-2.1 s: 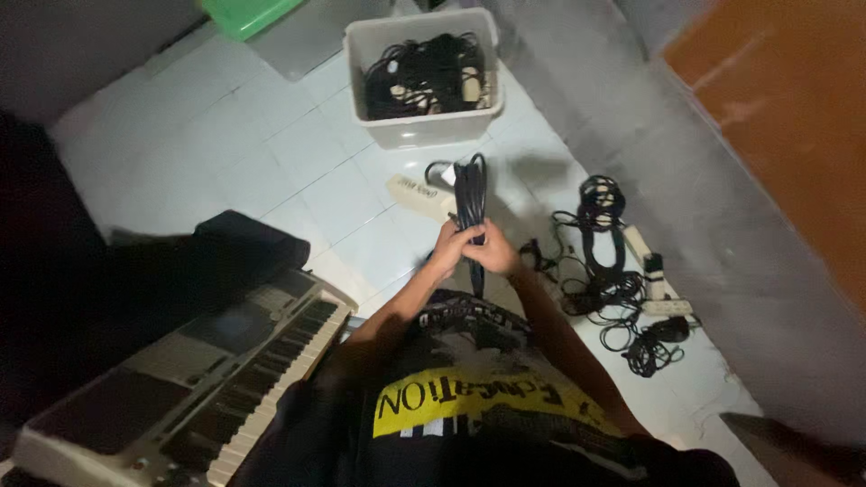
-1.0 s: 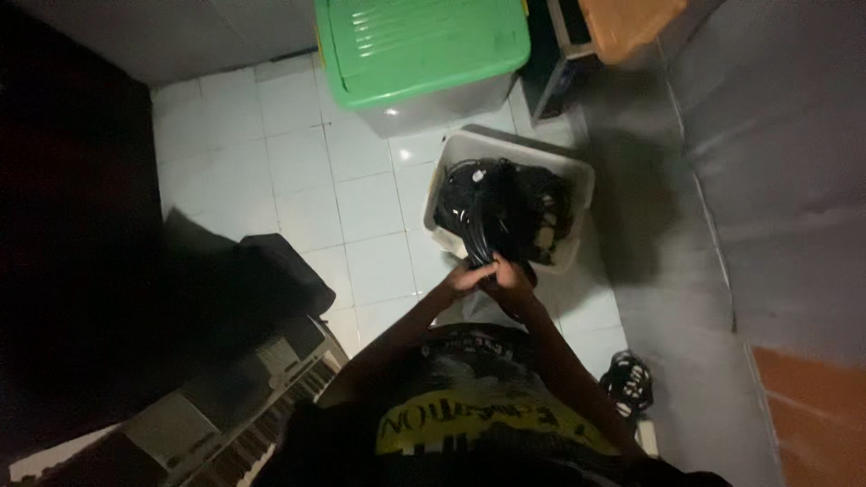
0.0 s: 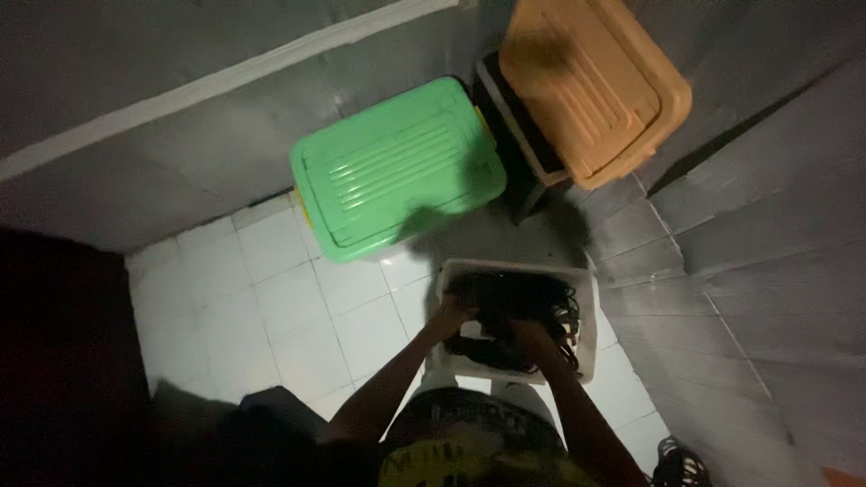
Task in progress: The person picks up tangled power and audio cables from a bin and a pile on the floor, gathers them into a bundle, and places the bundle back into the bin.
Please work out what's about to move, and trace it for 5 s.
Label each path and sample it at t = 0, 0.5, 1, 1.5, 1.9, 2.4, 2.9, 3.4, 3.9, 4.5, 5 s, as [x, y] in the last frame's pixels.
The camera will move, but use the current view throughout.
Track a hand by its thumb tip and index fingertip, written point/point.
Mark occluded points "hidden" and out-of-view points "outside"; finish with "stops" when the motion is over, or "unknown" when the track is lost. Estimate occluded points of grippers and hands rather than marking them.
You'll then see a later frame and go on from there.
coiled black cord with cream power strip: [484, 322] [473, 301] [483, 309] [483, 305] [484, 306] [479, 307] [475, 310] [409, 446] stops
left hand: [487, 310]/[481, 309] [467, 330]/[461, 322] [466, 337]/[457, 321] [480, 345]/[468, 323] [470, 333]/[459, 318] [471, 332]/[462, 318] [480, 348]/[471, 331] [475, 349]/[471, 334] [511, 378]/[508, 352] [512, 398]/[516, 362] [520, 461]/[537, 431]
right hand: [501, 343]/[501, 330] [487, 363]/[484, 350] [492, 355]/[488, 339] [482, 344]/[478, 329] [475, 338]/[476, 318] [475, 336]/[474, 320] [464, 356]/[476, 327] [469, 361]/[474, 339] [512, 366]/[513, 330] [527, 395]/[549, 356] outside/[603, 469]

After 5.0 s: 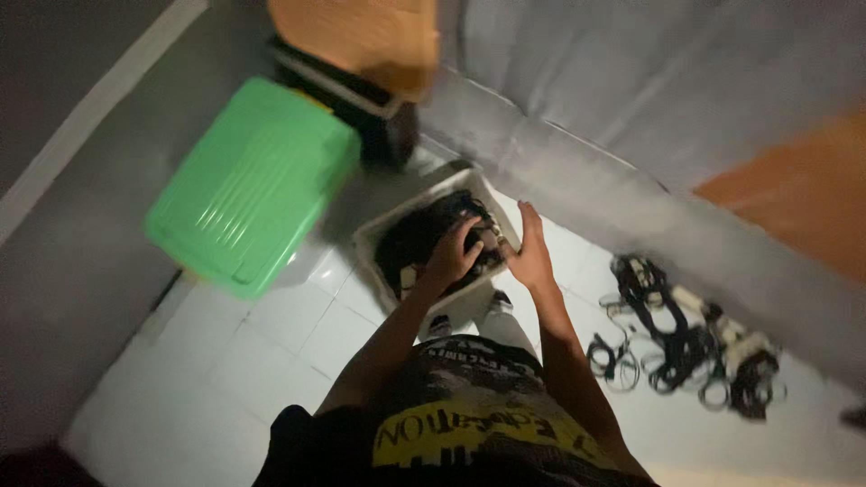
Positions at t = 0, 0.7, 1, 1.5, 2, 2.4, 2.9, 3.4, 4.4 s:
left hand: [481, 244]/[477, 217] [602, 331]/[618, 310] [649, 372]/[672, 352] [687, 409]/[710, 388] [725, 402]/[753, 382] [748, 405]/[780, 385] [759, 403]/[786, 383] [738, 379]/[752, 356] [722, 353]/[738, 330]
right hand: [506, 242]/[523, 201] [605, 335]/[646, 312] [662, 378]/[708, 364] [713, 418]/[763, 417] [751, 414]/[802, 413] [766, 416]/[817, 412] [777, 415]/[821, 403] [772, 400]/[811, 381] [735, 361]/[756, 342]

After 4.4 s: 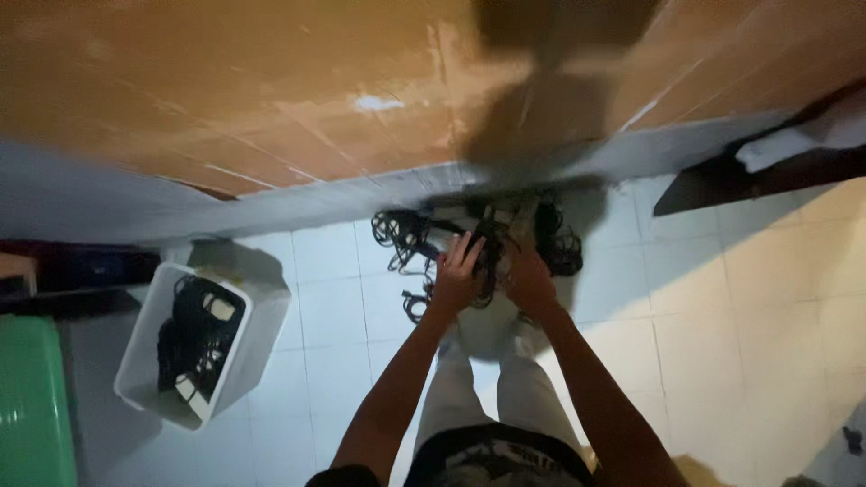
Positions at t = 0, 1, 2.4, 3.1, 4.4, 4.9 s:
looped black cable with white plug: [487, 252] [473, 252] [477, 296] [487, 330] [447, 348] [450, 304]
left hand: [483, 272]/[479, 242] [462, 290]/[458, 267] [475, 323]/[474, 316] [476, 325]/[493, 331] [429, 349]/[468, 334] [496, 349]/[486, 333]
right hand: [498, 273]/[507, 239] [480, 283]/[486, 260] [472, 313]/[479, 294] [502, 337]/[497, 315] [471, 390]/[471, 368] [478, 311]/[487, 289]

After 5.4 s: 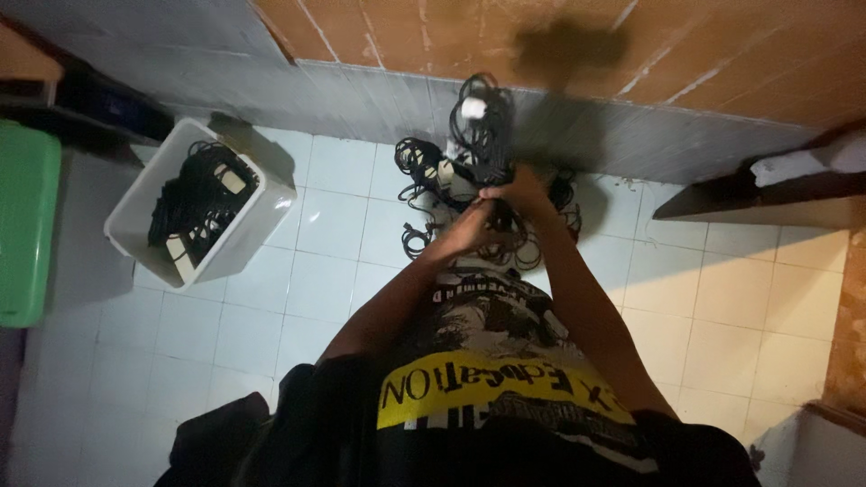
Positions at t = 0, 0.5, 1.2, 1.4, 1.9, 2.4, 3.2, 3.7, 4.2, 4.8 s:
looped black cable with white plug: [492, 173] [498, 188] [478, 191] [485, 173] [493, 163] [483, 164] [495, 170] [508, 168] [514, 181] [514, 182]
left hand: [506, 233]/[505, 210] [429, 188]/[422, 180] [464, 197]/[471, 194] [461, 185]/[473, 182] [457, 168]/[477, 167] [424, 167]/[466, 157] [468, 176]/[475, 170] [473, 163]/[491, 160] [481, 181]/[492, 175] [486, 183]/[508, 186]
right hand: [481, 196]/[491, 176] [508, 220]/[517, 186] [503, 233]/[493, 195] [502, 223]/[493, 180] [487, 215]/[514, 169] [485, 224]/[486, 198] [492, 206]/[502, 182] [497, 215]/[505, 199] [500, 221]/[503, 210] [503, 222]/[506, 204]

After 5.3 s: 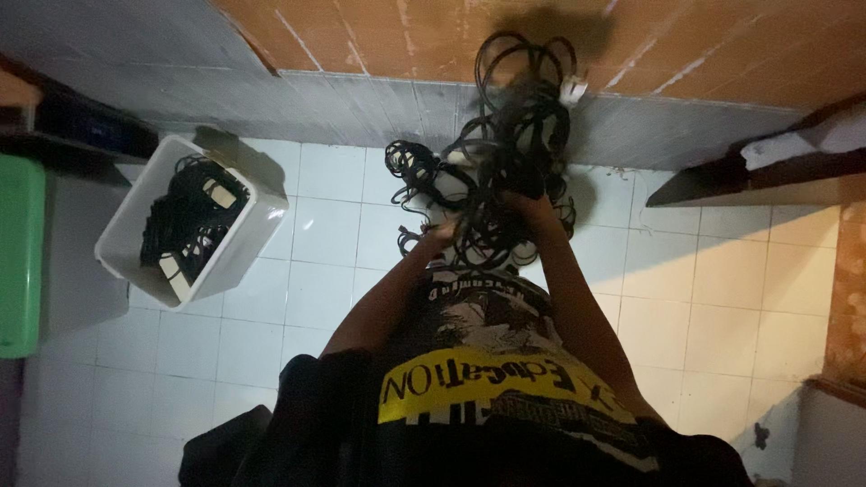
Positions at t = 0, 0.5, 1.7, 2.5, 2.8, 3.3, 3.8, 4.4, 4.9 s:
looped black cable with white plug: [509, 162] [528, 149] [465, 180] [465, 179] [479, 171] [524, 159] [490, 160] [451, 165] [423, 200]
left hand: [475, 210]/[480, 210] [464, 210]/[466, 211] [402, 163]/[412, 193] [411, 158]/[443, 150] [415, 164]/[436, 159] [457, 156]/[466, 139] [460, 174]/[485, 172] [426, 183]/[443, 164] [418, 231]/[414, 203]
right hand: [503, 198]/[505, 183] [525, 185]/[527, 164] [487, 220]/[498, 165] [490, 196]/[493, 181] [505, 190]/[508, 179] [547, 162]/[547, 146] [507, 180]/[510, 175] [477, 171]/[472, 168] [453, 203]/[449, 197]

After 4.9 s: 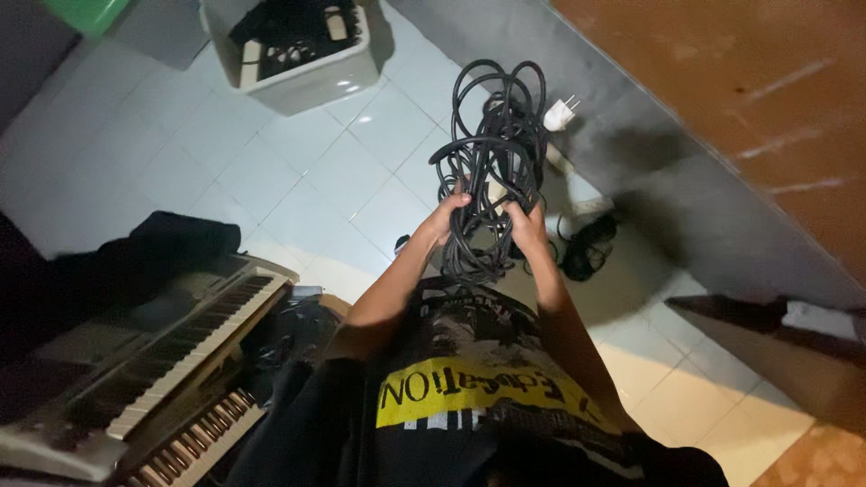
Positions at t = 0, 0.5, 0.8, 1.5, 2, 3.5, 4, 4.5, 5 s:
looped black cable with white plug: [487, 179] [435, 168] [402, 157] [330, 142] [292, 78] outside outside outside [304, 16]
left hand: [465, 196]/[474, 174] [417, 185]/[429, 167] [385, 178]/[398, 162] [318, 158]/[331, 147] [278, 98]/[299, 96] outside outside outside [289, 12]/[292, 5]
right hand: [506, 203]/[505, 195] [444, 194]/[445, 178] [405, 178]/[408, 168] [326, 152]/[331, 144] [287, 81]/[292, 80] outside outside outside [318, 20]/[320, 28]

